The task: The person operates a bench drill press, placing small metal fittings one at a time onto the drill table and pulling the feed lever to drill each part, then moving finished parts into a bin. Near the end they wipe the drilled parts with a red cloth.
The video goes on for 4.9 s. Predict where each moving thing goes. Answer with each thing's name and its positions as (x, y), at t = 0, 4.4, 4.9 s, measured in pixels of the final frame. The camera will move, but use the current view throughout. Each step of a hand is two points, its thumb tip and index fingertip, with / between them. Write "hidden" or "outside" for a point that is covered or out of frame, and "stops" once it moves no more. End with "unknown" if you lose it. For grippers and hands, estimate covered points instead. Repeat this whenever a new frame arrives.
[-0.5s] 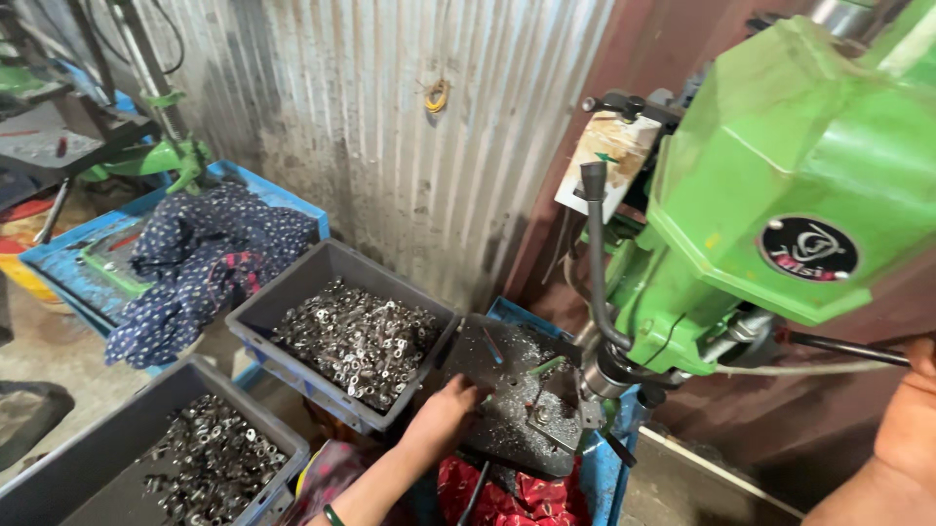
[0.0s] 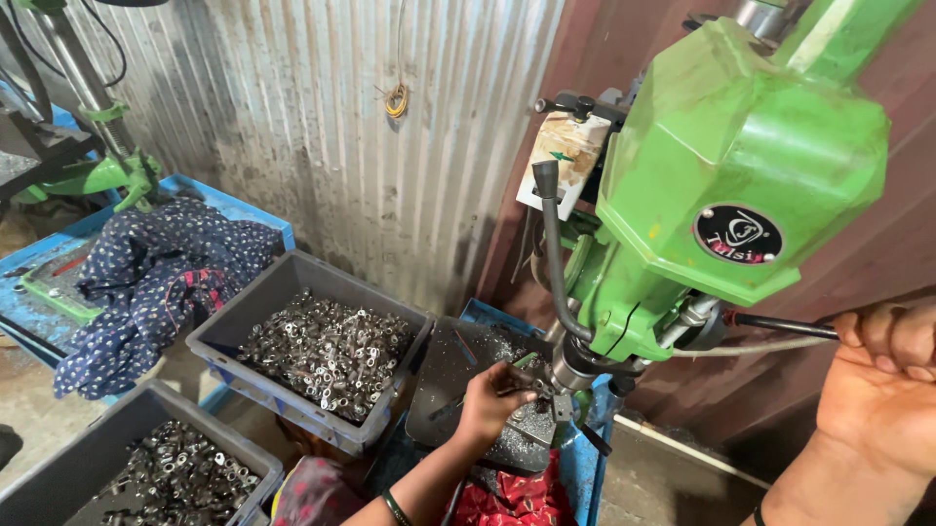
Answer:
red cloth: (509, 498) (509, 498) (496, 517)
left hand: (540, 393)/(532, 378) (400, 362)/(378, 341) outside

